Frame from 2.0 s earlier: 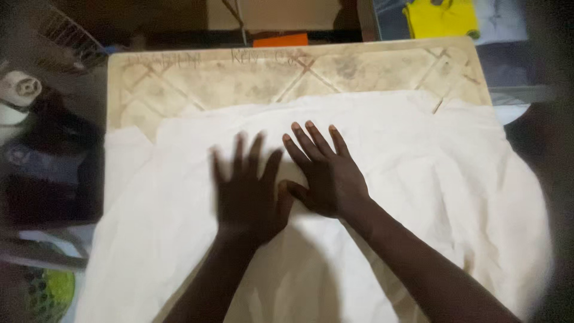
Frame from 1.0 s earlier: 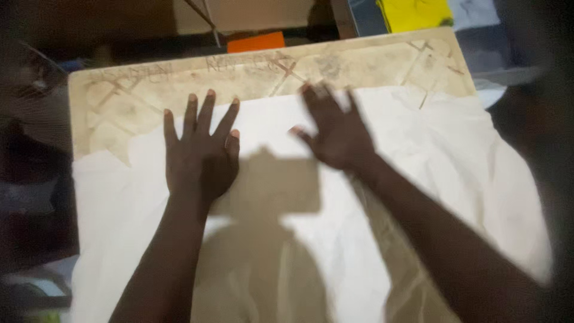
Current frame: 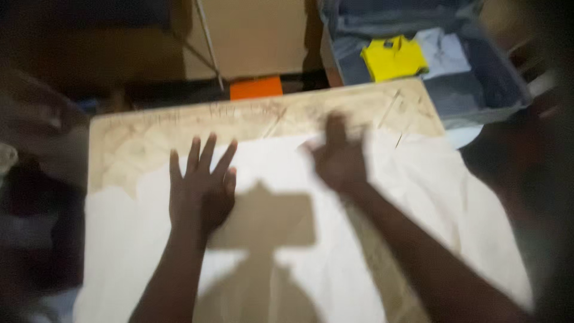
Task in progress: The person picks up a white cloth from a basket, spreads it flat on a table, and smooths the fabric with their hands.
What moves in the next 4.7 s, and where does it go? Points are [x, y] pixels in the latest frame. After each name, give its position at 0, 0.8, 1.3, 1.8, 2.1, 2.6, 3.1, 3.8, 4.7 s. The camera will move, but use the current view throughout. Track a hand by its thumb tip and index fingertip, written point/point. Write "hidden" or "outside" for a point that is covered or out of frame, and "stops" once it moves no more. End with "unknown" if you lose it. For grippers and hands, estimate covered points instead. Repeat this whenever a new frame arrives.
white shirt: [291, 256] [291, 256] [291, 256] [291, 256] [291, 256] [291, 256] [291, 256] [291, 256] [287, 242]
left hand: [232, 171]/[232, 140] [234, 176]/[233, 147] [231, 175]/[232, 146] [234, 174]/[233, 144] [229, 175]/[230, 145] [174, 176]/[155, 145] [224, 196]/[198, 164] [217, 186]/[199, 157] [195, 163]/[171, 144]
right hand: [306, 147]/[328, 116] [340, 140]/[369, 116] [309, 162]/[329, 127] [233, 184]/[246, 146] [289, 163]/[308, 128] [325, 152]/[347, 120] [321, 149]/[344, 117] [360, 153]/[370, 144] [322, 143]/[324, 128]

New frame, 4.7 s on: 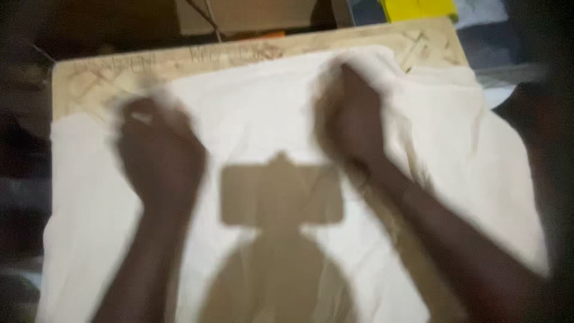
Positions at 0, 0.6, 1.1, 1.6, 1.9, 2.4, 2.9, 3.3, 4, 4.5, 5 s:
left hand: [183, 117]/[154, 95] [204, 202]/[164, 156] [252, 149]/[222, 107] [265, 166]/[225, 118] [265, 169]/[224, 123] [265, 170]/[225, 126] [263, 167]/[225, 122] [212, 146]/[181, 109] [195, 228]/[159, 176] [252, 187]/[230, 149] [259, 191]/[229, 146]
right hand: [325, 96]/[327, 80] [370, 149]/[388, 111] [286, 146]/[299, 100] [281, 144]/[283, 101] [314, 88]/[326, 49] [316, 161]/[328, 112] [285, 174]/[297, 129] [268, 183]/[287, 136] [267, 183]/[286, 137] [253, 175]/[273, 126] [358, 127]/[381, 90]

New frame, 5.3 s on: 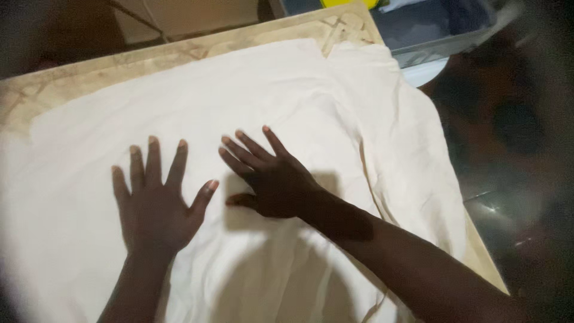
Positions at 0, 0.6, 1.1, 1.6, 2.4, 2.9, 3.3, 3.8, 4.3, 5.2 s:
left hand: [216, 183]/[182, 142] [226, 189]/[189, 147] [230, 187]/[192, 145] [150, 142]/[110, 108] [214, 189]/[177, 151] [211, 187]/[177, 146] [211, 195]/[191, 173] [155, 285]/[97, 228] [212, 183]/[194, 154] [217, 195]/[169, 146]
right hand: [238, 190]/[238, 138] [288, 79]/[295, 51] [236, 136]/[244, 88] [230, 140]/[236, 90] [249, 206]/[252, 155] [302, 193]/[317, 146] [303, 204]/[318, 148] [298, 207]/[314, 151] [225, 185]/[227, 141] [333, 156]/[338, 114]

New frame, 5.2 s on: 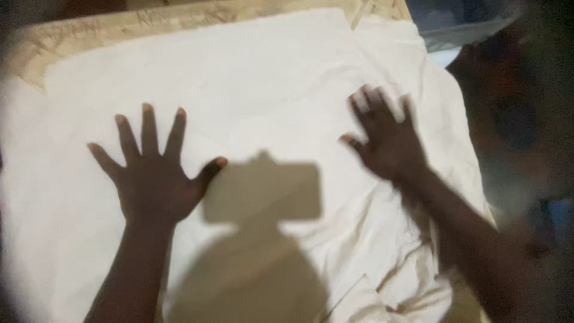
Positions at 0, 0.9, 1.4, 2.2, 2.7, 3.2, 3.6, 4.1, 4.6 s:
white shirt: [233, 161] [246, 137] [249, 142] [249, 142] [249, 142] [249, 142] [249, 142] [249, 142] [241, 149]
left hand: [223, 167]/[177, 113] [59, 104]/[50, 109] [276, 187]/[239, 141] [272, 191]/[230, 144] [276, 189]/[237, 140] [253, 174]/[237, 139] [247, 170]/[234, 136] [241, 184]/[220, 150] [103, 206]/[75, 216]
right hand: [341, 140]/[350, 99] [377, 44]/[385, 46] [300, 198]/[297, 149] [341, 131]/[358, 82] [288, 141]/[291, 93] [289, 180]/[301, 133] [280, 176]/[293, 138] [297, 165]/[318, 124] [302, 168]/[322, 130]

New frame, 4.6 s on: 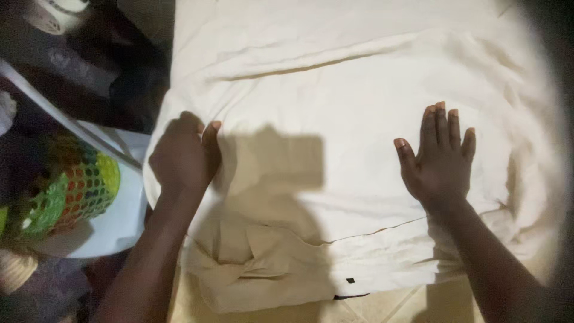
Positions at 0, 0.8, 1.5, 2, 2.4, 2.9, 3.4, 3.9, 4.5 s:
left hand: [215, 124]/[192, 126] [288, 199]/[268, 109] [303, 176]/[277, 105] [349, 177]/[336, 123] [339, 158]/[341, 122] [339, 165]/[341, 127] [328, 163]/[327, 133] [309, 194]/[281, 144] [312, 208]/[276, 153]
right hand: [398, 142]/[433, 108] [389, 145]/[435, 105] [382, 147]/[430, 103] [371, 141]/[407, 108] [422, 145]/[457, 104] [361, 162]/[384, 117] [364, 180]/[387, 138] [366, 178]/[389, 136] [452, 278]/[471, 235]

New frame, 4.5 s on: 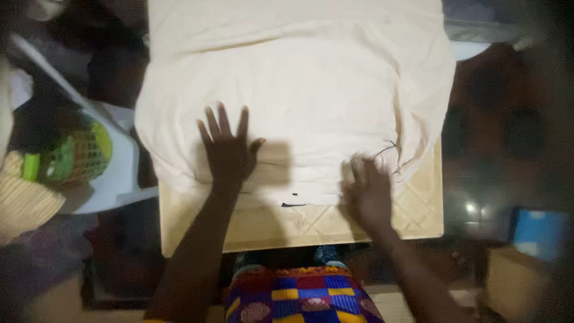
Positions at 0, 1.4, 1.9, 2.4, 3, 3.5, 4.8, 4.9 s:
white shirt: [294, 76] [329, 127] [328, 132] [307, 126] [308, 142] [306, 147] [284, 153] [281, 148]
left hand: [267, 147]/[245, 115] [306, 235]/[293, 226] [305, 185]/[318, 179] [243, 172]/[285, 142] [189, 201]/[227, 132] [271, 225]/[286, 181] [168, 157]/[179, 140] [140, 142]/[151, 123]
right hand: [348, 187]/[356, 160] [371, 237]/[373, 212] [336, 230]/[333, 209] [348, 220]/[356, 211] [345, 224]/[350, 209] [326, 206]/[304, 227] [440, 172]/[426, 167] [457, 157]/[441, 152]

